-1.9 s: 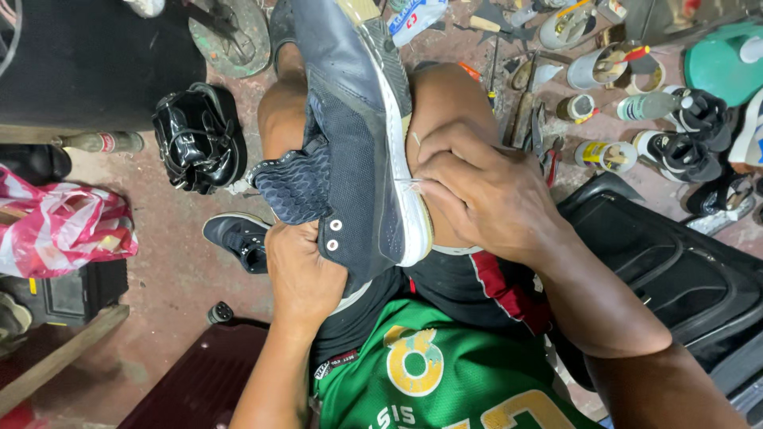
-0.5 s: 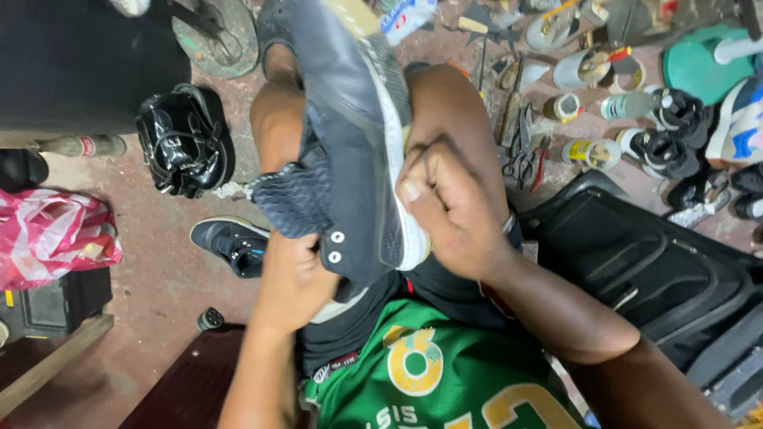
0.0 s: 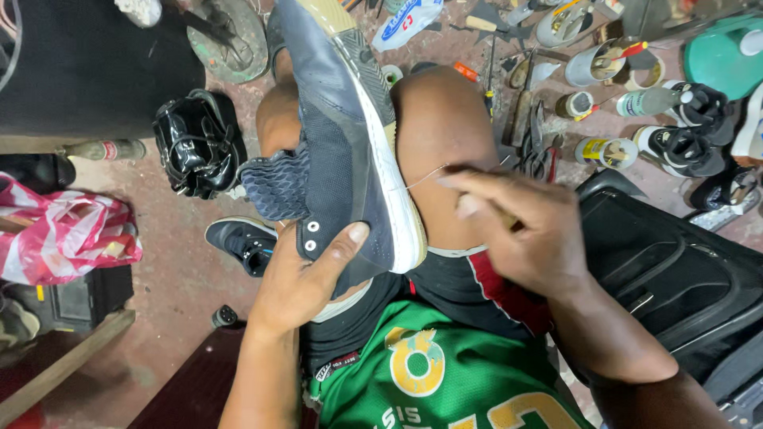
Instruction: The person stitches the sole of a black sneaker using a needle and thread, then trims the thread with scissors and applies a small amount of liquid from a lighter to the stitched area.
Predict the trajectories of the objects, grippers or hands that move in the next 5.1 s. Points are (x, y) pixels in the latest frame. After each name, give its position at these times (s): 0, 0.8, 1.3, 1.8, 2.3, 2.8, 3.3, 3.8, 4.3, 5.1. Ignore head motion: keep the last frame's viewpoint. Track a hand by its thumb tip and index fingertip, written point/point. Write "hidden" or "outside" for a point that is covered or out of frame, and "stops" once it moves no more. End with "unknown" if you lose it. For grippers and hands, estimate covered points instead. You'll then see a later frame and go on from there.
black sneaker with white sole: (342, 143) (350, 146) (348, 137) (363, 149) (392, 128) (356, 142) (348, 141) (357, 148) stops
wooden-handled stitching awl: (501, 212) (431, 170) (438, 173) (445, 176) (478, 158) (445, 174) (411, 182) (413, 183) (414, 184) (429, 186)
white thread: (422, 179) (406, 182) (282, 218) (312, 229) (352, 216) (332, 235) (398, 181) (402, 186) (423, 213) (425, 210)
left hand: (360, 231)/(366, 217) (373, 240)/(366, 244) (375, 231)/(355, 221) (249, 264)/(268, 256) (328, 269)/(297, 224) (287, 240)/(309, 233) (356, 216)/(348, 174) (357, 218)/(349, 184) (349, 211)/(351, 175) (359, 217)/(346, 180)
right hand: (473, 199)/(456, 182) (441, 211)/(411, 181) (412, 210)/(399, 182) (421, 182)/(416, 165) (451, 162)/(450, 162) (425, 178)/(410, 168) (414, 196)/(405, 179) (430, 202)/(411, 187) (401, 196)/(447, 193) (444, 191)/(433, 197)

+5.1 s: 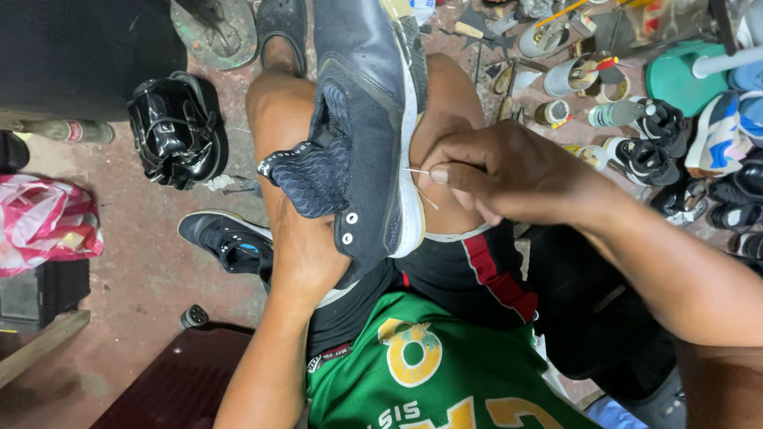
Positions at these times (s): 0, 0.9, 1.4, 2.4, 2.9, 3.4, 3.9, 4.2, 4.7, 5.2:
black sneaker with white sole: (366, 125) (358, 123) (362, 126) (367, 115) (362, 117) (364, 111) (356, 116) stops
wooden-handled stitching awl: (432, 172) (437, 165) (459, 169) (462, 177) (473, 181) (490, 195) (487, 168) (464, 187) (487, 197) (477, 177)
white thread: (426, 197) (422, 166) (428, 163) (430, 169) (391, 191) (422, 183) (421, 213) (403, 199) (424, 213) (417, 214)
left hand: (361, 201)/(349, 162) (359, 201)/(354, 170) (364, 220)/(347, 204) (405, 190)/(413, 171) (374, 187)/(372, 168) (415, 205)/(419, 132) (427, 223)/(391, 132) (398, 194)/(360, 136) (431, 213)/(429, 135) (423, 229)/(394, 142)
right hand: (447, 176)/(434, 184) (427, 189)/(475, 167) (462, 178)/(474, 173) (470, 181)/(469, 164) (438, 180)/(445, 159) (442, 205)/(445, 199) (433, 165)/(435, 154) (412, 196)/(430, 172) (430, 205)/(439, 203) (416, 186)/(417, 172)

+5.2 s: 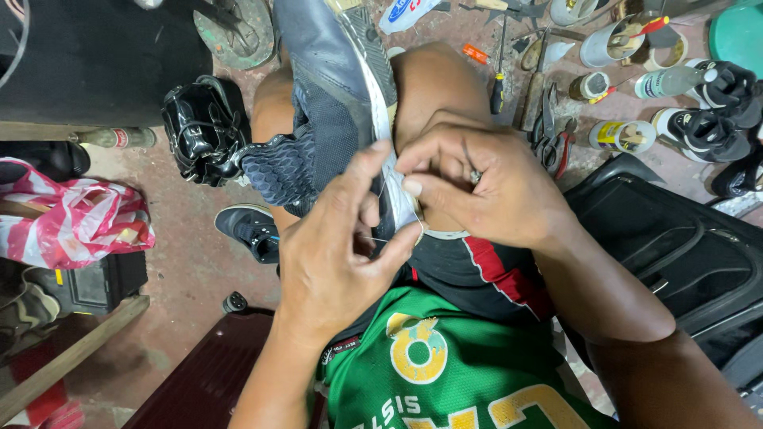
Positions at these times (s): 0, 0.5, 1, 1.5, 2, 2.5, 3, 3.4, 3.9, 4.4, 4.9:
black sneaker with white sole: (336, 119) (341, 116) (341, 113) (362, 117) (352, 125) (354, 127) (352, 128) (353, 128) (354, 130) stops
wooden-handled stitching awl: (473, 174) (447, 203) (445, 197) (453, 176) (494, 182) (518, 201) (487, 207) (480, 199) (447, 193) (442, 212) (464, 203)
white thread: (412, 214) (290, 228) (294, 223) (298, 218) (427, 211) (428, 205) (427, 207) (424, 203) (424, 202) (425, 208) (420, 189)
left hand: (418, 229)/(377, 145) (416, 216)/(392, 161) (413, 224)/(390, 164) (283, 243)/(288, 235) (337, 217)/(329, 221) (335, 211)/(325, 218) (337, 211)/(327, 215) (336, 212)/(326, 220) (332, 210)/(315, 234) stops
right hand: (410, 185)/(410, 171) (409, 194)/(414, 180) (430, 190)/(441, 172) (435, 166)/(442, 151) (461, 185)/(469, 162) (516, 192)/(504, 172) (473, 198)/(471, 184) (477, 198)/(479, 187) (479, 193)/(457, 181) (469, 212)/(454, 203) (492, 202)/(484, 188)

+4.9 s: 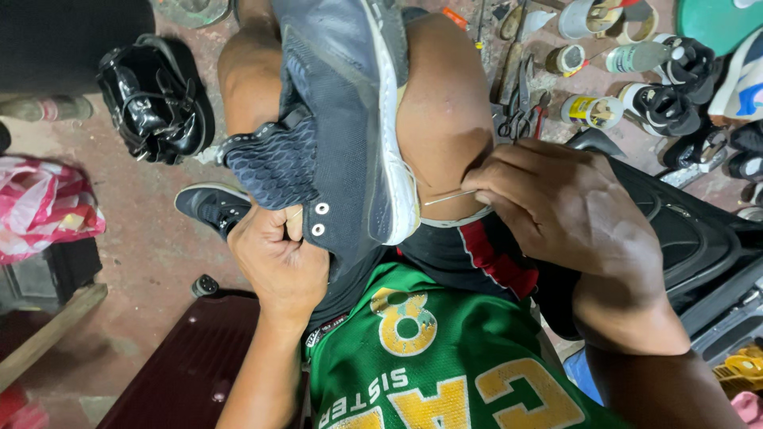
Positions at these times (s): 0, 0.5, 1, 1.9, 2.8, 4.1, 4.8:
wooden-handled stitching awl: (459, 194) (449, 178) (442, 169) (461, 179) (434, 181) (460, 157) (418, 177)
white thread: (412, 179) (411, 180) (411, 170) (407, 171) (410, 157) (406, 154) hidden
left hand: (319, 202)/(298, 233) (318, 200)/(299, 231) (318, 201)/(296, 235) (318, 198)/(296, 234) (269, 233)/(271, 224) (334, 221)/(328, 187) (366, 203)/(351, 167)
right hand: (487, 193)/(480, 179) (468, 180)/(467, 173) (467, 170)/(463, 160) (446, 188)/(437, 168) (378, 210)/(409, 120) (427, 151)/(431, 146) (395, 168)/(398, 172)

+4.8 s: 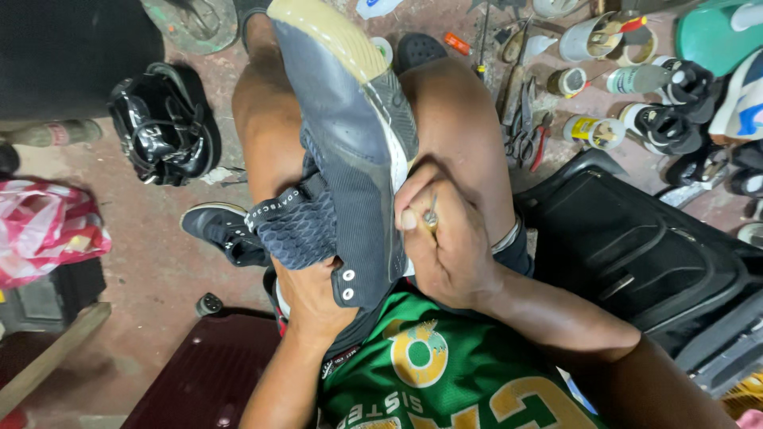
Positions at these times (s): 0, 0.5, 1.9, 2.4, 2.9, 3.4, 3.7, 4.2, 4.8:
black sneaker with white sole: (349, 161) (356, 154) (325, 155) (366, 147) (366, 142) (376, 163) (399, 139) (382, 142) (366, 152)
wooden-handled stitching awl: (430, 218) (453, 202) (404, 219) (425, 213) (442, 206) (459, 199) (497, 175) (490, 179) (429, 211)
white thread: hidden hidden (390, 217) (390, 217) (390, 217) (307, 256) (318, 242) (320, 294) (415, 202)
left hand: (378, 242)/(364, 207) (337, 266)/(348, 219) (351, 261)/(359, 233) (392, 260)/(383, 263) (391, 247)/(373, 255) (232, 284)/(249, 288) (298, 276)/(243, 238) (283, 300)/(299, 303) (347, 255)/(352, 240)
right hand: (407, 209)/(410, 213) (425, 205)/(429, 214) (431, 239)/(406, 212) (460, 241)/(434, 212) (440, 225)/(418, 204) (461, 210)/(438, 194) (474, 178)/(456, 171) (458, 178)/(453, 176) (435, 221)/(443, 204)

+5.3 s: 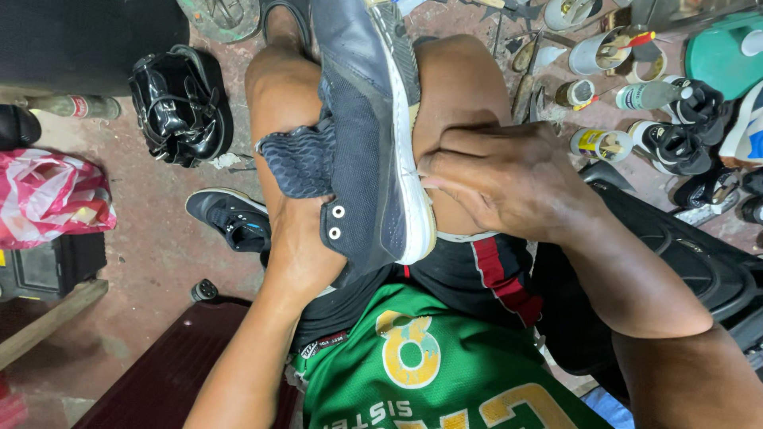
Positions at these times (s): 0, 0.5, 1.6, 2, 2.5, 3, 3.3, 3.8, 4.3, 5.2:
wooden-handled stitching awl: (423, 178) hidden (482, 191) (460, 197) (457, 189) (454, 181) (463, 169) (449, 187) (466, 201) (452, 188)
white thread: (411, 176) hidden (444, 180) (445, 194) (434, 195) (419, 232) (424, 166) (405, 205) (419, 202) (401, 195)
left hand: (367, 202)/(350, 148) (361, 204)/(349, 144) (366, 251)/(350, 247) (429, 220)/(433, 198) (407, 256)/(416, 233) (428, 284)/(448, 256) (420, 287)/(443, 257) (413, 272)/(436, 251) (410, 201)/(413, 159) (384, 201)/(373, 192)
right hand: (430, 190)/(433, 173) (442, 197)/(427, 177) (475, 195)/(518, 199) (456, 216)/(493, 208) (491, 164)/(497, 155) (413, 176)/(429, 166) (441, 168)/(452, 158) (422, 187)/(430, 177) (425, 209)/(436, 200) (405, 199)/(397, 185)

